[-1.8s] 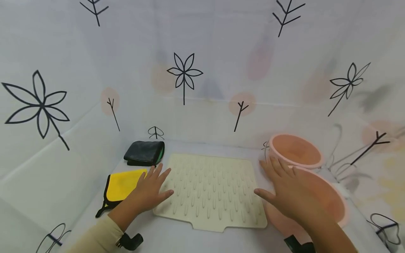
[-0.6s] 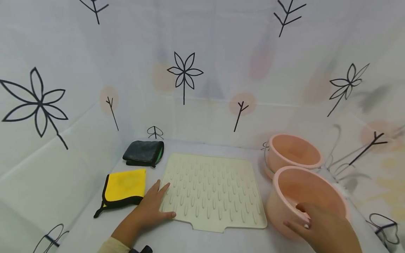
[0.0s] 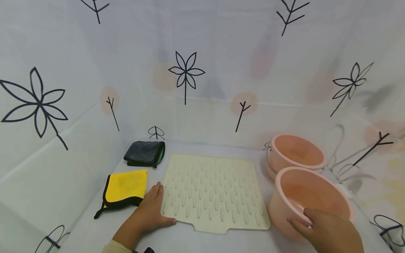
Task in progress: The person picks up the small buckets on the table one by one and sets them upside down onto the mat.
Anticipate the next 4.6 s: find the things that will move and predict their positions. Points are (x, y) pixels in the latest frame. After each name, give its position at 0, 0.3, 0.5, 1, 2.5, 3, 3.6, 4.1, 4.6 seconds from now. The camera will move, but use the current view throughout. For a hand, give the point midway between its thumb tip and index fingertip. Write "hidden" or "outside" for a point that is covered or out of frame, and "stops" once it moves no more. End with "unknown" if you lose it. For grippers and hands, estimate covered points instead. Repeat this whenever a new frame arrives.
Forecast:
small pink plastic bucket: (307, 201) (305, 198) (304, 197) (297, 195) (266, 178) (255, 171) (248, 168) (241, 168) (234, 170)
right hand: (303, 225) (306, 223) (309, 224) (315, 220) (289, 206) (280, 200) (277, 197) (273, 197) (262, 197)

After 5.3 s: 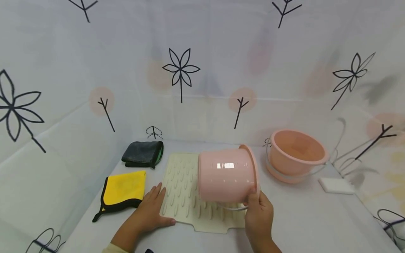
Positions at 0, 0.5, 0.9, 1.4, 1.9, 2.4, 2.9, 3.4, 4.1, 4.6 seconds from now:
small pink plastic bucket: (228, 176) (228, 175) (227, 176) (226, 177) (224, 177) (221, 179) (217, 178) (206, 172) (188, 166) (173, 165)
left hand: (176, 206) (179, 191) (193, 180) (208, 172) (207, 172) (203, 172) (198, 170) (188, 167) (169, 163) (154, 165)
right hand: (254, 194) (254, 191) (253, 192) (252, 190) (249, 195) (243, 198) (238, 195) (242, 197) (265, 210) (266, 219)

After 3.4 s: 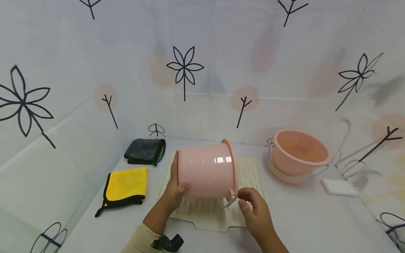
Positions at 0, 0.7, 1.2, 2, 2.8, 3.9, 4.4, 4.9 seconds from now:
small pink plastic bucket: (208, 171) (190, 164) (175, 163) hidden (161, 161) (183, 168) (189, 172) (189, 172)
left hand: (190, 165) (171, 161) (157, 163) unknown
right hand: (243, 196) (266, 210) (267, 219) stops

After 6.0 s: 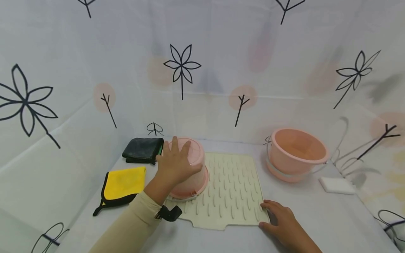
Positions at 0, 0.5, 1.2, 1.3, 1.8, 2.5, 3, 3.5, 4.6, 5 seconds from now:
left hand: (201, 153) (192, 150) (174, 166) (172, 170) (173, 188) (174, 202) stops
right hand: (265, 217) (265, 217) (265, 217) (265, 216) (265, 216) (265, 216) (265, 217) (265, 216) (291, 197) (308, 179)

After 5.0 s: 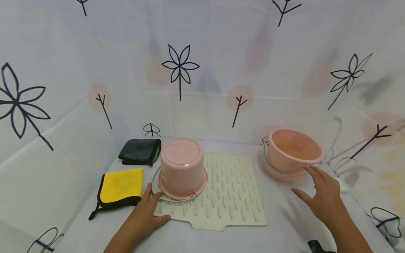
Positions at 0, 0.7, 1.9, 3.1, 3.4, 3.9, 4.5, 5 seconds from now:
small pink plastic bucket: (293, 155) (293, 155) (291, 154) (296, 156) (294, 156) (291, 156) (285, 161) (279, 161)
right hand: (304, 178) (307, 164) (302, 167) (307, 172) (305, 173) (302, 175) (302, 182) (301, 186)

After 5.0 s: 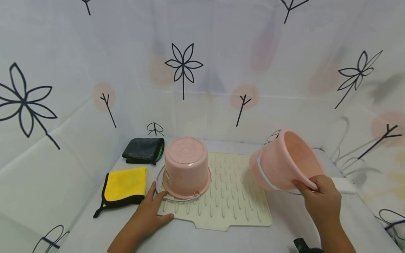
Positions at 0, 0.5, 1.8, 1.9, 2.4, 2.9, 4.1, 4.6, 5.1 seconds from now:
small pink plastic bucket: (284, 162) (276, 165) (270, 169) (269, 169) (262, 170) (261, 171) (261, 172) (259, 172) (257, 173)
left hand: (177, 204) (178, 204) (176, 202) (175, 201) (170, 189) (181, 188) (239, 166) stops
right hand: (307, 187) (301, 187) (294, 185) (293, 184) (288, 184) (287, 187) (289, 190) (288, 191) (285, 191)

